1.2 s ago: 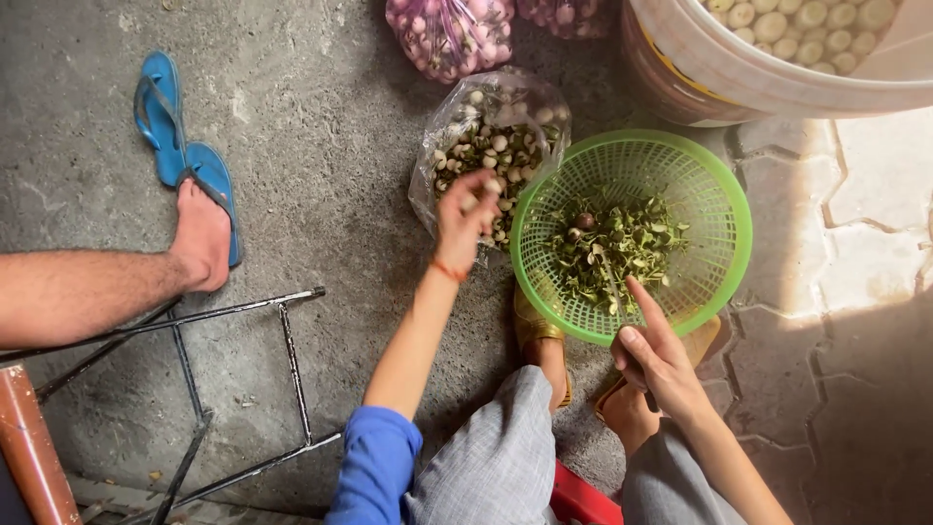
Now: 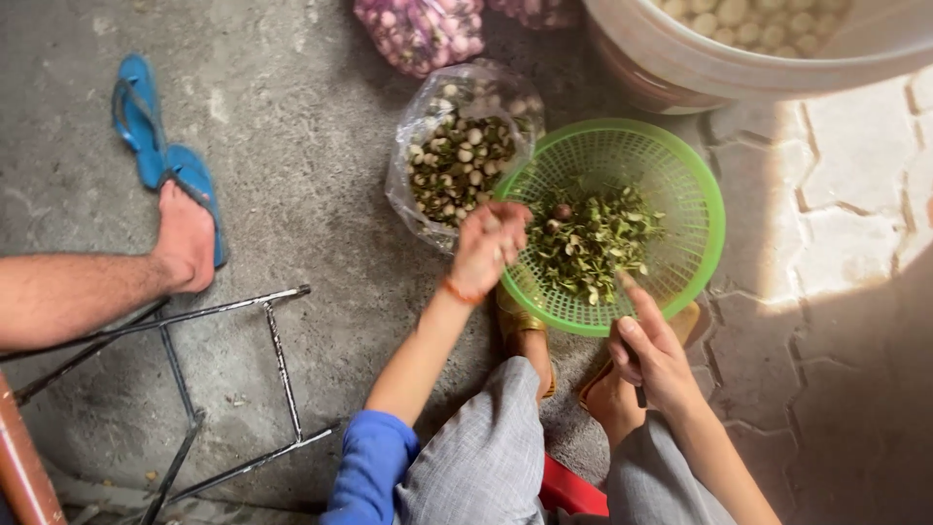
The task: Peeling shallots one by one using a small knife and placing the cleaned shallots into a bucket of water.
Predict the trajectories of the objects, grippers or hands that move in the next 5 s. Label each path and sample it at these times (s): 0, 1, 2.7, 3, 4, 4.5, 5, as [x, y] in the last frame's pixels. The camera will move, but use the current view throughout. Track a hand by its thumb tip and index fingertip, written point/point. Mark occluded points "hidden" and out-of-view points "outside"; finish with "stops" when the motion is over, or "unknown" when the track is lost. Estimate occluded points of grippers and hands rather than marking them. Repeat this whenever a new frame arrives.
small knife with dark handle: [630, 327] [586, 313] [623, 346] [637, 341] hidden hidden [583, 348]
handful of small white shallots: [503, 233] [553, 286] [576, 296] [537, 270] hidden hidden hidden
left hand: [519, 227]/[520, 213] [554, 295]/[568, 268] [586, 313]/[592, 264] [537, 234]/[569, 227] unknown
right hand: [626, 320]/[623, 276] [581, 327]/[582, 266] [615, 339]/[611, 281] [632, 327]/[625, 279] unknown

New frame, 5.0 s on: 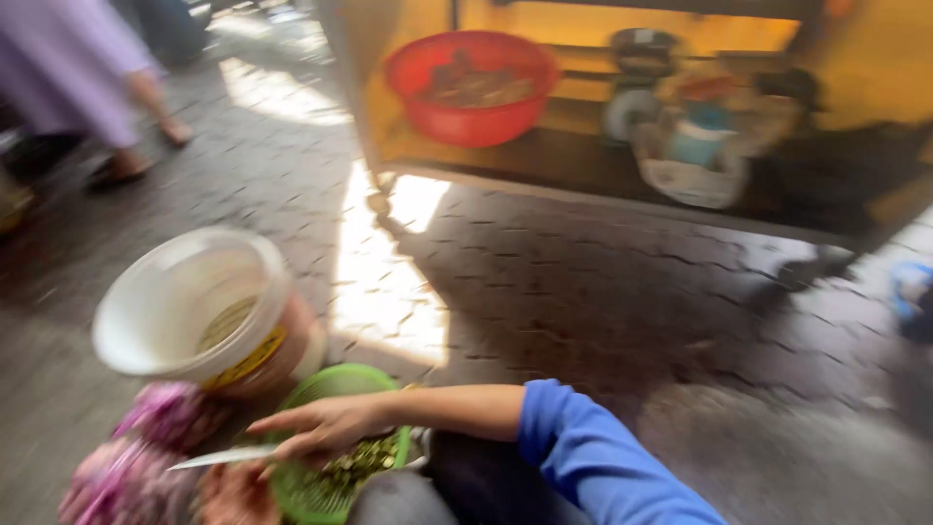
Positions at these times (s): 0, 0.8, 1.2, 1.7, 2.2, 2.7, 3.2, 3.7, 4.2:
small knife with dark handle: [251, 454] [317, 447] [324, 456] [351, 431] [375, 429] [369, 434] [355, 465] [378, 410] [374, 434]
small white shallot: hidden [309, 443] [315, 449] [334, 453] [320, 486] hidden hidden hidden hidden
small white shallot: hidden hidden hidden hidden hidden outside [353, 472] [359, 448] [358, 453]
left hand: [246, 465]/[234, 452] [307, 456]/[304, 437] [307, 458]/[310, 442] [331, 461]/[327, 448] [321, 485]/[309, 478] outside [350, 474]/[350, 471] [355, 449]/[355, 440] [360, 452]/[353, 450]
right hand: [278, 455]/[248, 430] [328, 453]/[292, 434] [339, 455]/[330, 444] [355, 426]/[338, 425] [371, 429]/[351, 424] [362, 431]/[348, 427] [366, 463]/[337, 461] [380, 411]/[366, 418] [376, 432]/[352, 433]

